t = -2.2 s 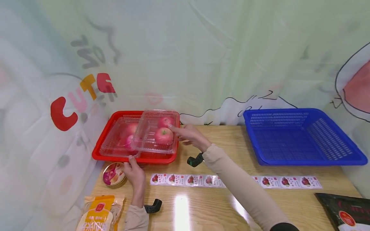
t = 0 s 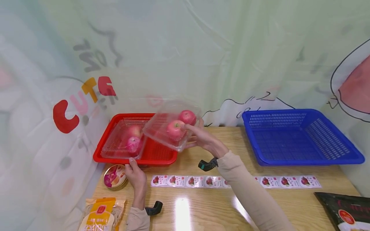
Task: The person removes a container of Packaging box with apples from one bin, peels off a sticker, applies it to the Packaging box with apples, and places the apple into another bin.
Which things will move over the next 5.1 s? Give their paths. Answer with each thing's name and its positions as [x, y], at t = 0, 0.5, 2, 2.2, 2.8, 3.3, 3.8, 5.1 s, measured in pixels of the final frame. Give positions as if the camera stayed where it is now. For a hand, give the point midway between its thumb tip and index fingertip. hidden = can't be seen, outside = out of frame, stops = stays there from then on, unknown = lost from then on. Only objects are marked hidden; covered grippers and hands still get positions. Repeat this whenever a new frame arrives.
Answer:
clear plastic box with two apples: [175, 125] [192, 127] [217, 145] [219, 146] [218, 146] [218, 147] [217, 148] [215, 145]
left hand: [143, 159] [143, 158] [143, 158] [143, 159] [142, 158] [142, 158] [143, 160] [154, 175]
right hand: [197, 121] [218, 124] [236, 151] [237, 153] [234, 151] [233, 155] [234, 162] [201, 177]

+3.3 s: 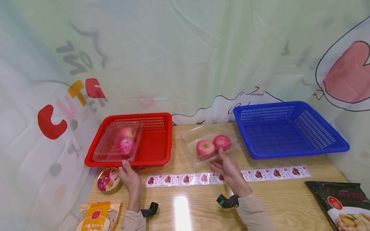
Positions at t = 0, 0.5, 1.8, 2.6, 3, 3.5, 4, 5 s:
long strip of fruit stickers: [220, 178] [220, 178] [220, 178] [220, 178] [220, 178] [222, 169] [224, 171] [223, 175]
left hand: [136, 159] [137, 161] [148, 176] [159, 176] [157, 174] [160, 176] stops
right hand: [226, 150] [228, 157] [196, 174] [179, 180] [179, 182] [179, 181] [176, 179] [163, 182]

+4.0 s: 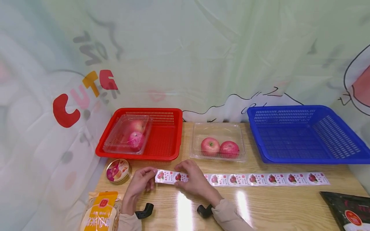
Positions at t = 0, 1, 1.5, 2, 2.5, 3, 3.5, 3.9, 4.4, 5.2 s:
white fruit label sticker: [164, 176] [165, 177] [165, 176] [165, 175] [166, 174] [173, 172] [180, 166] [181, 163] [178, 167] [189, 160]
left hand: [167, 171] [169, 171] [171, 171] [173, 172] [172, 171] [170, 171] [169, 173] [165, 170] [184, 164] [191, 163]
right hand: [183, 177] [170, 179] [171, 177] [173, 176] [174, 177] [181, 171] [190, 163] [193, 161] [189, 166] [205, 151]

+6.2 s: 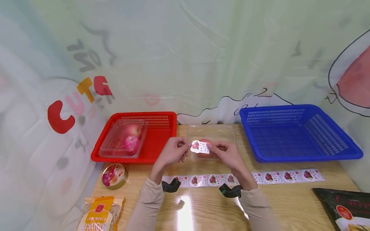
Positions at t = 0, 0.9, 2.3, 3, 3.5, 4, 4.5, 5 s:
white fruit label sticker: [200, 147] [213, 135] stops
left hand: [199, 147] [213, 135] [211, 138] [211, 139] [211, 138] [205, 134] [205, 159] [213, 156]
right hand: [217, 146] [229, 136] [227, 138] [228, 136] [228, 136] [229, 133] [295, 122] [348, 153]

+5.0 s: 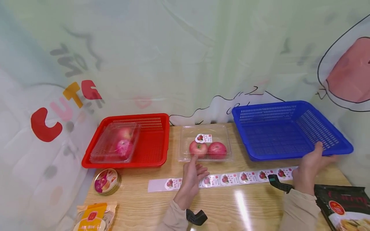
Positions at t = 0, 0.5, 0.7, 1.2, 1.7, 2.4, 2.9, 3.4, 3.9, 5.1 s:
clear plastic box with two apples: [205, 142] [205, 142] [205, 143] [201, 142] [202, 141] [211, 143] [223, 137] [254, 131] [274, 128] [290, 132]
white fruit label sticker: [204, 138] [204, 138] [204, 138] [200, 137] [202, 136] [209, 134] [219, 128] [248, 120] [270, 118] [286, 126]
left hand: [207, 157] [211, 154] [209, 154] [203, 153] [202, 150] [205, 148] [213, 140] [240, 130] [261, 124] [278, 127]
right hand: [339, 148] [331, 152] [330, 150] [329, 148] [329, 148] [330, 149] [330, 149] [330, 149] [329, 150] [329, 155]

